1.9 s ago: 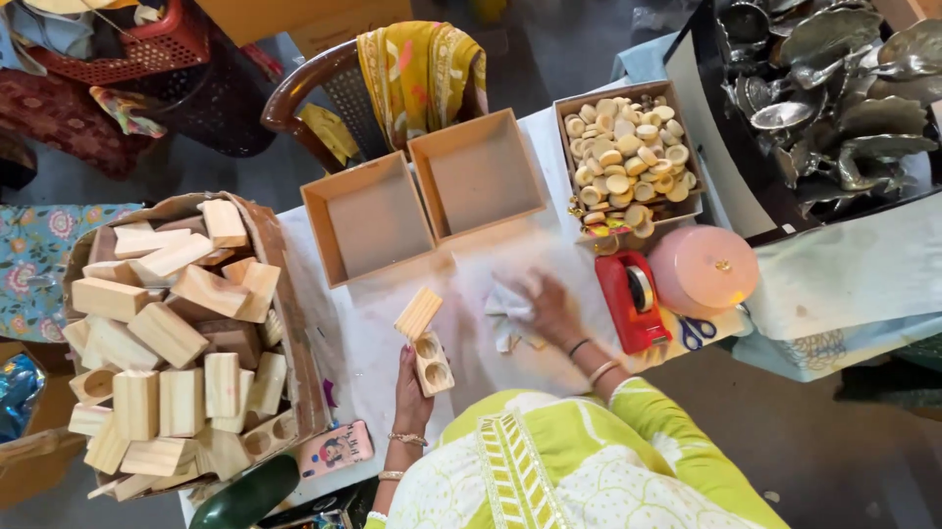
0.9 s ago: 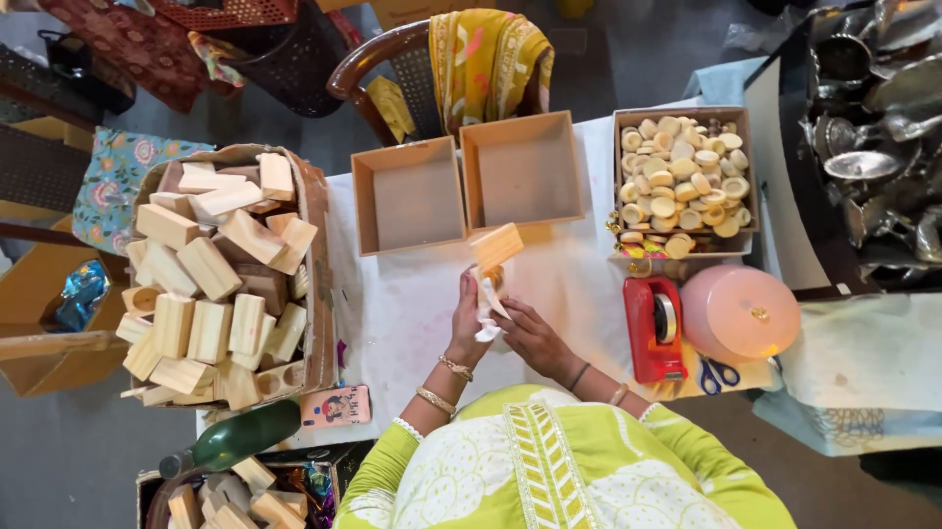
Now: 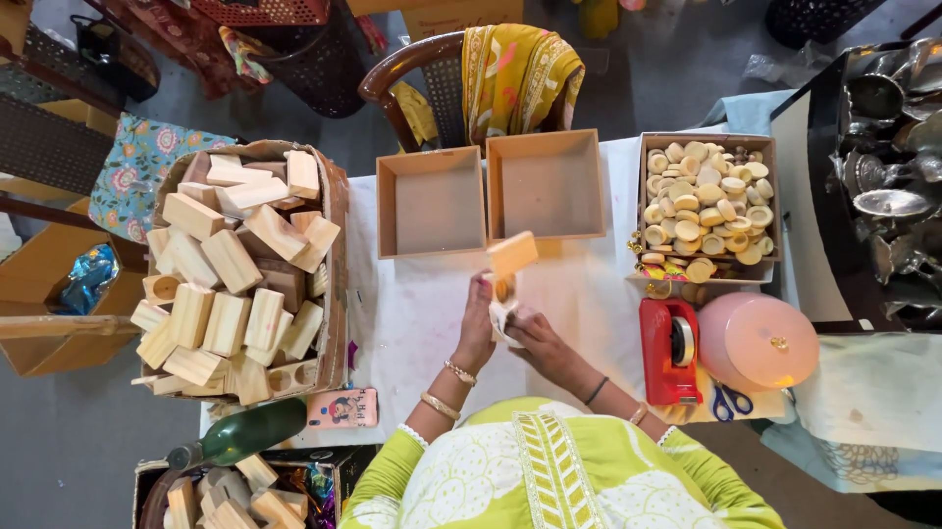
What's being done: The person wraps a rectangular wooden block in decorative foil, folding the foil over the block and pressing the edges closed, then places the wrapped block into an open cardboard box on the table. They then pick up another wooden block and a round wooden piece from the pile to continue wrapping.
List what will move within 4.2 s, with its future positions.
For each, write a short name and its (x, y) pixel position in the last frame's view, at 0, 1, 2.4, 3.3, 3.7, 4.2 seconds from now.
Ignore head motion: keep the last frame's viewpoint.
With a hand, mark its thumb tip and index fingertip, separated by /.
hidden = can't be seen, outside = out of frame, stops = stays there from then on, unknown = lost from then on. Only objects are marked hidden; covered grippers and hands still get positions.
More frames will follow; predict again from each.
wooden block with swivel lid: (508, 272) (526, 319) (502, 296) stops
small white cloth: (503, 319) (573, 289) (581, 317) stops
left hand: (480, 283)/(495, 273) (519, 320)/(524, 302) (489, 361)/(475, 322) (491, 380)/(479, 337) (491, 379)/(480, 337) (491, 372)/(481, 329)
right hand: (512, 349)/(506, 327) (586, 301)/(586, 296) (717, 295)/(719, 293) (653, 295)/(663, 284) (664, 288)/(667, 286) (688, 286)/(687, 283)

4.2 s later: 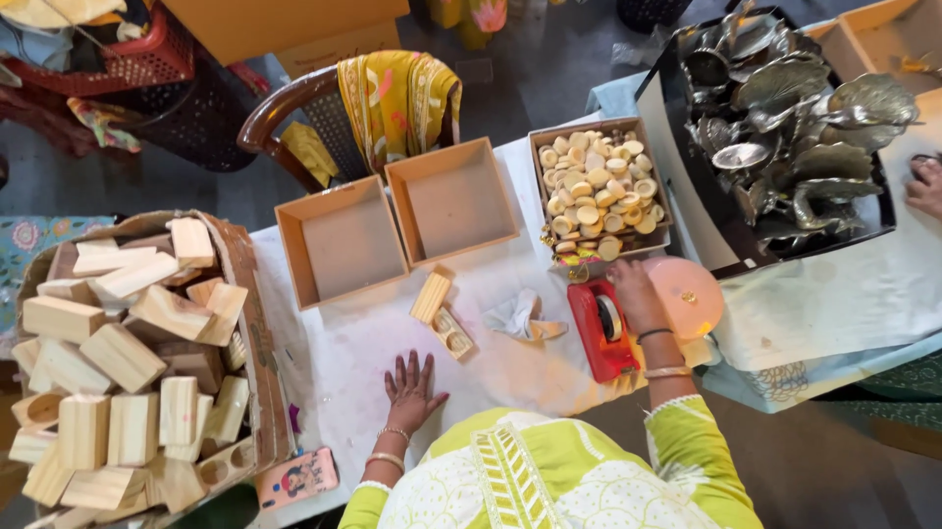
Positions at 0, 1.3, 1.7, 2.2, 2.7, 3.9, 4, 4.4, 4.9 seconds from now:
round wooden piece: hidden (452, 374) (448, 377) (477, 353) hidden hidden hidden hidden hidden
left hand: (448, 396)/(429, 355) (453, 381)/(452, 362) (449, 382)/(449, 365) (472, 372)/(466, 351) (464, 367)/(464, 359) (454, 372)/(454, 365) (453, 377)/(452, 368) (453, 384)/(452, 373) (452, 385)/(451, 373)
right hand: (612, 274)/(611, 271) (464, 349)/(470, 343) (471, 350)/(463, 336) (474, 354)/(470, 347) (615, 232)/(617, 218) (614, 210)/(613, 203) (598, 216)/(602, 206) (618, 212)/(620, 190) (627, 220)/(625, 212)

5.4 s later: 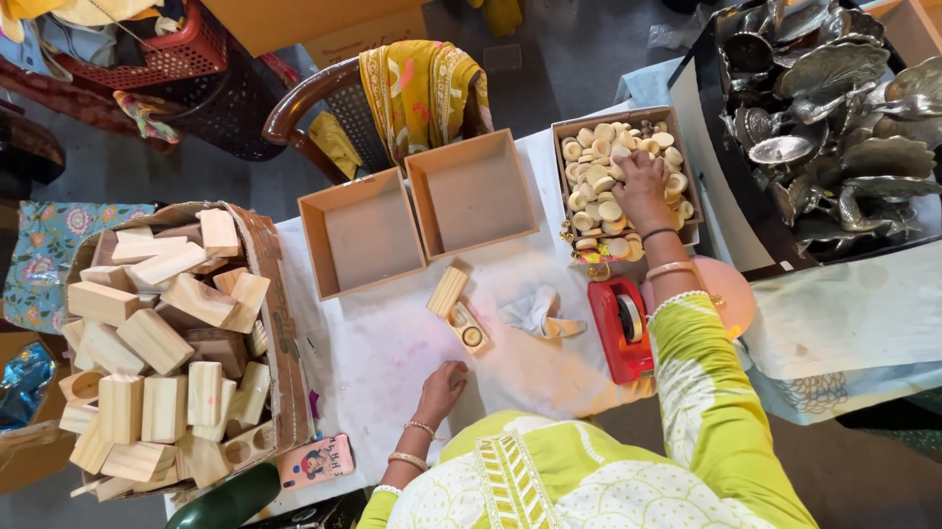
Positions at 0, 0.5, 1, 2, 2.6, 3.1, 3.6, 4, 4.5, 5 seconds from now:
small white cloth: (539, 313) (539, 313) (539, 313) (539, 313) (539, 313) (539, 313) (538, 334) (489, 361) (538, 321) (545, 323)
round wooden piece: hidden hidden hidden (684, 214) (695, 213) (528, 331) (478, 370) (479, 362) (461, 320) (469, 323)
left hand: (465, 382)/(464, 370) (464, 383)/(465, 372) (464, 382)/(464, 370) (464, 386)/(463, 374) (466, 385)/(466, 371) (482, 371)/(482, 364) (475, 364)/(483, 357) (489, 364)/(497, 354) (463, 320)/(454, 316) (463, 316)/(436, 288)
right hand: (617, 185)/(614, 160) (645, 183)/(655, 174) (602, 243)/(610, 231) (679, 221)/(688, 202) (677, 220)/(703, 201) (521, 346)/(531, 323) (550, 343)/(541, 334) (505, 377)/(492, 365) (550, 345)/(546, 323) (536, 372)/(522, 358)

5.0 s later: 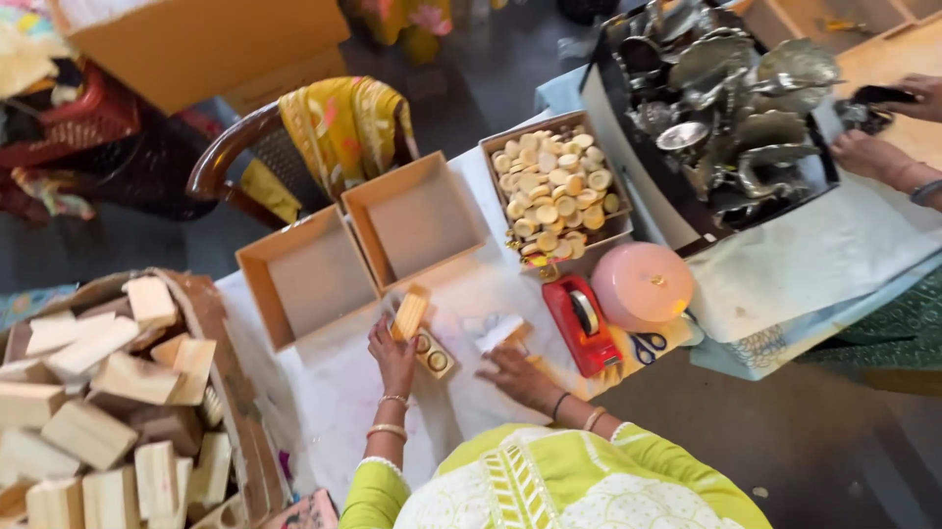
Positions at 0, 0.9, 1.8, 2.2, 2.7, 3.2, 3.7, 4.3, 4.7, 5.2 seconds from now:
wooden block with swivel lid: (419, 332) (436, 368) (419, 326) stops
small white cloth: (497, 332) (497, 332) (487, 326) (480, 327) (492, 333) (452, 321) (506, 315) stops
blue and silver foil sheet: hidden hidden hidden hidden hidden hidden (315, 507) (315, 507) (304, 507) outside
left hand: (416, 338)/(383, 316) (437, 381)/(439, 352) (438, 485)/(414, 453) (406, 524)/(396, 489) (399, 528)/(397, 520) outside/(394, 528) (385, 512)/(376, 493) outside (289, 524)/outside outside
right hand: (497, 378)/(480, 366) (483, 369)/(466, 348) (508, 347)/(489, 335) (505, 349)/(484, 330) (519, 355)/(497, 338) (465, 349)/(447, 335) (434, 360)/(413, 352) (458, 329)/(441, 325) (416, 355)/(401, 352) (401, 357)/(389, 356)

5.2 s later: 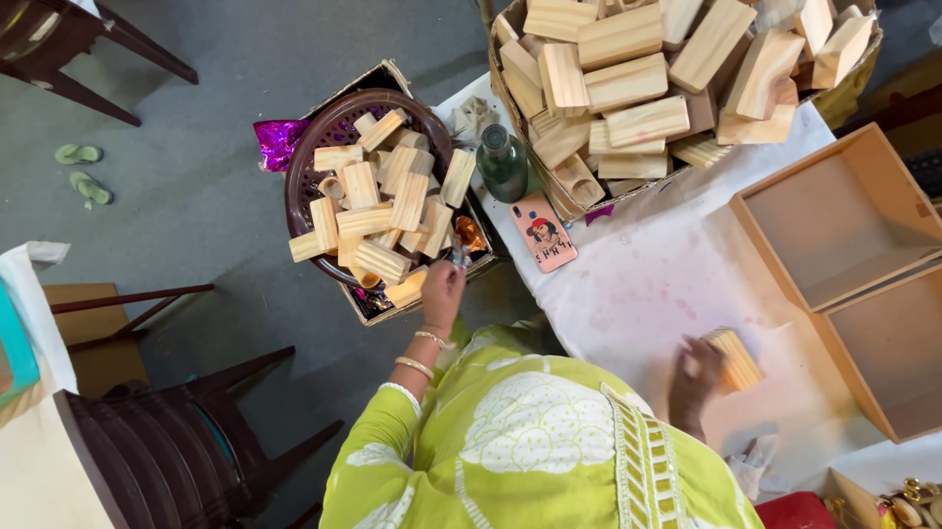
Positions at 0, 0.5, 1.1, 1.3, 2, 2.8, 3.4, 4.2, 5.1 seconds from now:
blue and silver foil sheet: (458, 257) (467, 281) (472, 299) (482, 300) (516, 313) (608, 321) (647, 413) (717, 465) (668, 428)
left hand: (461, 270)/(455, 276) (479, 311)/(474, 305) (468, 256)/(478, 267) (456, 248)/(470, 265) (461, 271)/(461, 267) (458, 257)/(445, 271) (522, 311)/(520, 305) (690, 443)/(717, 454) (670, 396)/(689, 394)
right hand: (682, 347)/(686, 338) (481, 301)/(477, 275) (489, 312)/(485, 304) (508, 324)/(497, 320) (566, 361)/(561, 353) (659, 346)/(657, 340) (711, 470)/(712, 468) outside (663, 510)/(704, 495)

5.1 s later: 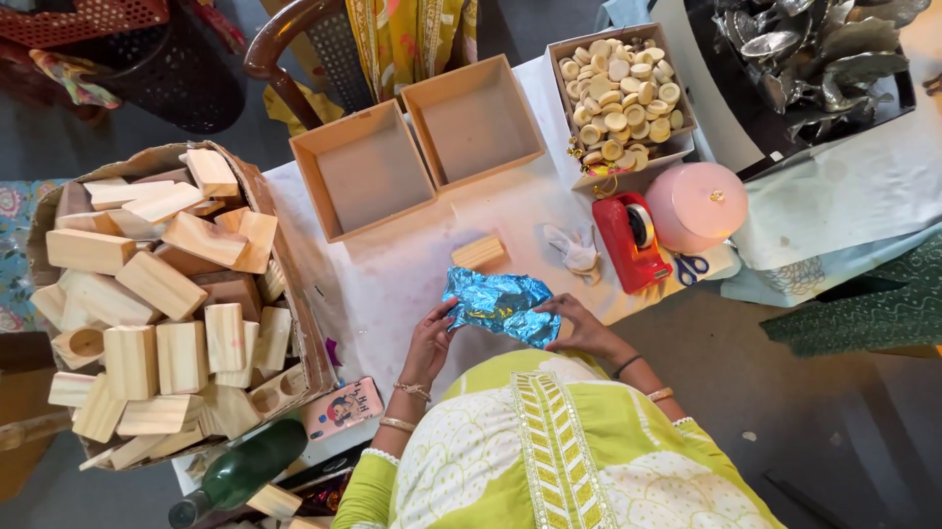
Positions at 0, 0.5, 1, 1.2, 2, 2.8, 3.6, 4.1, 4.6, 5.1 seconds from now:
wooden block with swivel lid: (478, 253) (478, 253) (478, 253) (478, 253) hidden (486, 268) (515, 256) (478, 275) (479, 292) (480, 293)
blue and silver foil sheet: (502, 306) (497, 292) (488, 292) (483, 303) (472, 307) (456, 305) (467, 279) (478, 280) stops
left hand: (452, 319)/(457, 299) (448, 314)/(449, 309) (436, 293)/(439, 307) (452, 305)/(430, 295) (475, 317)/(478, 290) (461, 329)/(450, 287) (494, 300)/(451, 265) (490, 330)/(482, 315) (473, 345)/(472, 335) (471, 345)/(473, 333)
right hand: (545, 351)/(536, 312) (554, 299)/(551, 299) (528, 255)/(531, 261) (519, 261)/(523, 265) (501, 270)/(502, 271) (496, 280)/(487, 258) (516, 266)/(522, 253) (488, 290)/(486, 264) (490, 309)/(480, 275) (494, 304)/(482, 272)

